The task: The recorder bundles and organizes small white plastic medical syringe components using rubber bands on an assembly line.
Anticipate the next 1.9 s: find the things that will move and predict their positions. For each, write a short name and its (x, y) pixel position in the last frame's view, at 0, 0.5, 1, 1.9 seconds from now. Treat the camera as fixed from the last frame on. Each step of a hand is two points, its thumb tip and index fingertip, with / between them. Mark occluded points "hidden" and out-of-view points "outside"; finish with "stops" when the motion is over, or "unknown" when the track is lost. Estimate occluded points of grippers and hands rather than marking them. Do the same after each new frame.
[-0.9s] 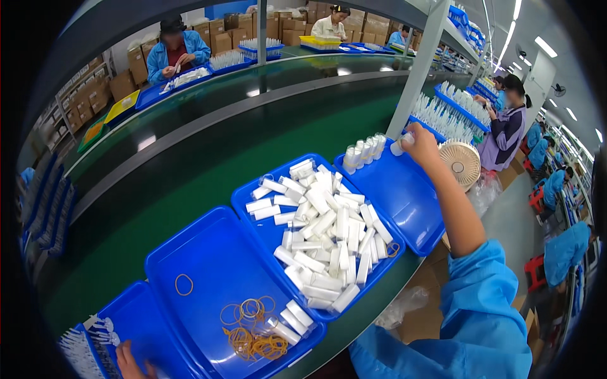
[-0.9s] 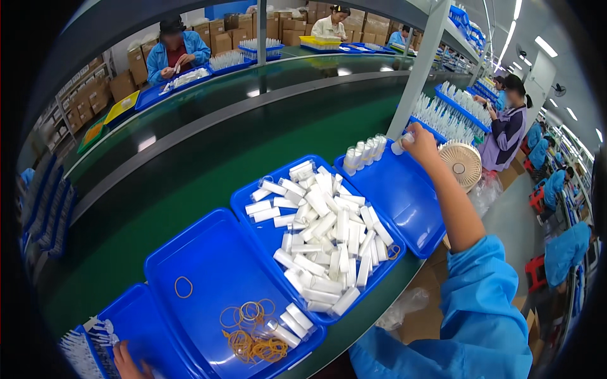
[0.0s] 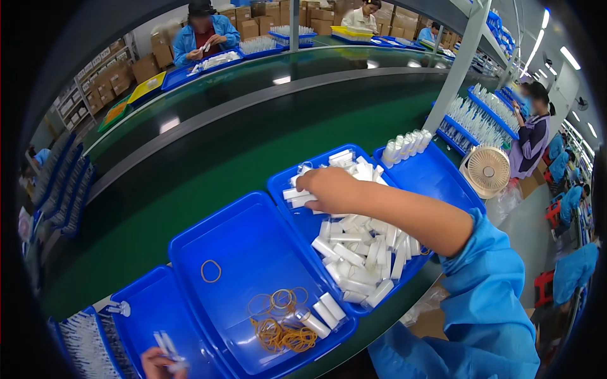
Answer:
white pronged plastic holder: (171, 352) (285, 378) outside (300, 371)
white plastic tube: (301, 176) (305, 283) (327, 333) (311, 354)
left hand: (180, 370)/(171, 361) outside outside (310, 374)/(298, 373)
right hand: (312, 204)/(306, 192) (292, 282)/(282, 260) (320, 321)/(313, 319) (318, 225)/(312, 211)

